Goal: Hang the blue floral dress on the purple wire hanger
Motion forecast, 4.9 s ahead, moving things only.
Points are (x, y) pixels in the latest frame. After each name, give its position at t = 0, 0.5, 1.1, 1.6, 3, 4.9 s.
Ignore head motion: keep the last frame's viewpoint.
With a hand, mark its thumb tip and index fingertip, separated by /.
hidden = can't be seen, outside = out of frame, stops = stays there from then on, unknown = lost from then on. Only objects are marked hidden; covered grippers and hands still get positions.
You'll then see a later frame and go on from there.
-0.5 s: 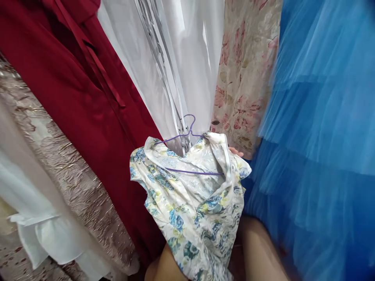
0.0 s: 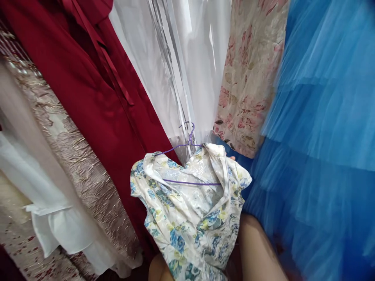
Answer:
blue floral dress: hidden (203, 212) (200, 221) (200, 213) (200, 194) (222, 201)

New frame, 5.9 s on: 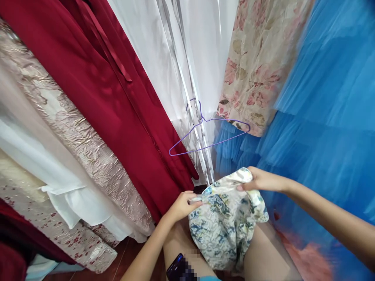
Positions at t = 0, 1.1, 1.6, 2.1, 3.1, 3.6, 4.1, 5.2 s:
blue floral dress: (226, 219) (214, 174) (219, 174) (211, 181) hidden hidden (209, 187) (202, 178)
purple wire hanger: (205, 130) (205, 130) (205, 130) (200, 126) hidden hidden (192, 133) (192, 133)
right hand: (241, 190)/(238, 189) (244, 136)/(245, 122) (249, 130)/(246, 137) unknown

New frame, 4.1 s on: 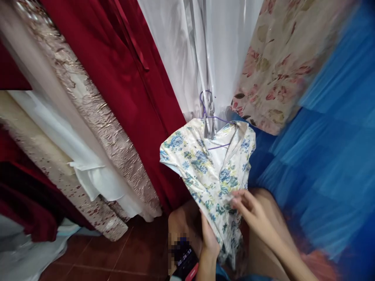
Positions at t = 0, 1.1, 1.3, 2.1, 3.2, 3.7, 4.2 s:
blue floral dress: (216, 180) (210, 170) (208, 168) (209, 162) (220, 208) (254, 199) (225, 173)
left hand: (206, 204)/(218, 198) (218, 193)/(221, 196) (211, 198)/(215, 202) (205, 128)/(207, 130) (227, 170)/(228, 173) (231, 195)/(234, 187) (204, 165)/(205, 170)
right hand: (234, 200)/(232, 197) (217, 155)/(221, 165) (214, 129)/(215, 135) (211, 140)/(214, 145) (222, 195)/(220, 194) (257, 149)/(254, 152) (225, 125)/(226, 131)

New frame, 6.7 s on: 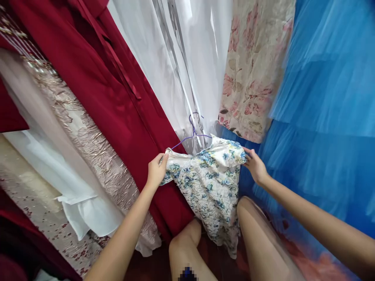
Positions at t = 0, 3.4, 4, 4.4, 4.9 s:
blue floral dress: (211, 183) (222, 190) (214, 189) (216, 185) (219, 169)
purple wire hanger: (196, 140) (205, 138) stops
left hand: (168, 155)/(170, 157) (204, 209)/(212, 205) (214, 221)/(211, 213) (207, 210)/(203, 204) (218, 174)/(215, 174)
right hand: (249, 150)/(239, 148) (244, 224)/(234, 228) (222, 205)/(228, 216) (223, 210)/(224, 218) (234, 214)/(234, 222)

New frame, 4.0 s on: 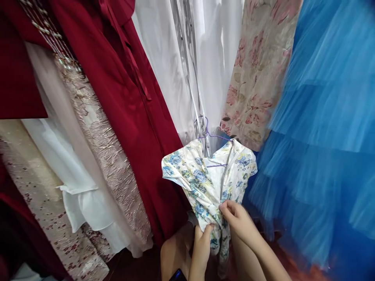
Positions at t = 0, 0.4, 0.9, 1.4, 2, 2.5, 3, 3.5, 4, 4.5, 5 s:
blue floral dress: (212, 191) (215, 188) (217, 173) (217, 174) (216, 184) (213, 191) (215, 191) (218, 187) (215, 187) (216, 182) (213, 174)
left hand: (210, 223)/(208, 215) (204, 211)/(200, 205) (217, 178)/(213, 178) (215, 176)/(214, 178) (226, 203)/(228, 205) (224, 215)/(224, 221) (225, 212)/(226, 215) (224, 215)/(228, 215) (217, 211)/(221, 213) (211, 149)/(212, 153) (168, 148)/(170, 151)
right hand: (220, 207)/(224, 217) (220, 212)/(220, 220) (230, 216)/(229, 225) (230, 223)/(229, 229) (231, 209)/(230, 215) (219, 206)/(227, 221) (222, 209)/(224, 220) (211, 154)/(210, 163) (211, 145)/(211, 154) (212, 152)/(216, 160) (217, 181)/(221, 187)

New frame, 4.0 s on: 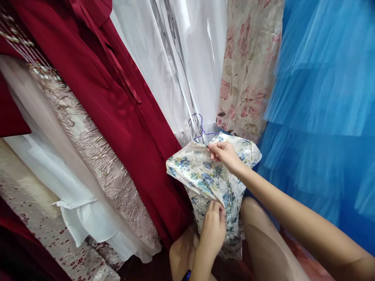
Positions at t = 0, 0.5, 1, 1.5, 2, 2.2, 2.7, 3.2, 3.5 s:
blue floral dress: (216, 186) (216, 181) (213, 172) (227, 186) (234, 203) (238, 221) (259, 238) (243, 226) (218, 212)
left hand: (221, 210)/(225, 212) (208, 148)/(209, 151) (164, 151)/(167, 154) (195, 181)/(198, 187) (227, 186)/(229, 194) (231, 187)/(231, 197) (245, 255)/(243, 245) (199, 223)/(200, 224) (170, 187)/(175, 186)
right hand: (207, 143)/(208, 153) (209, 151)/(214, 158) (218, 180)/(222, 185) (243, 184)/(245, 193) (241, 191)/(240, 198) (235, 200)/(224, 216) (268, 206)/(242, 200) (250, 180)/(244, 177) (220, 168)/(215, 150)

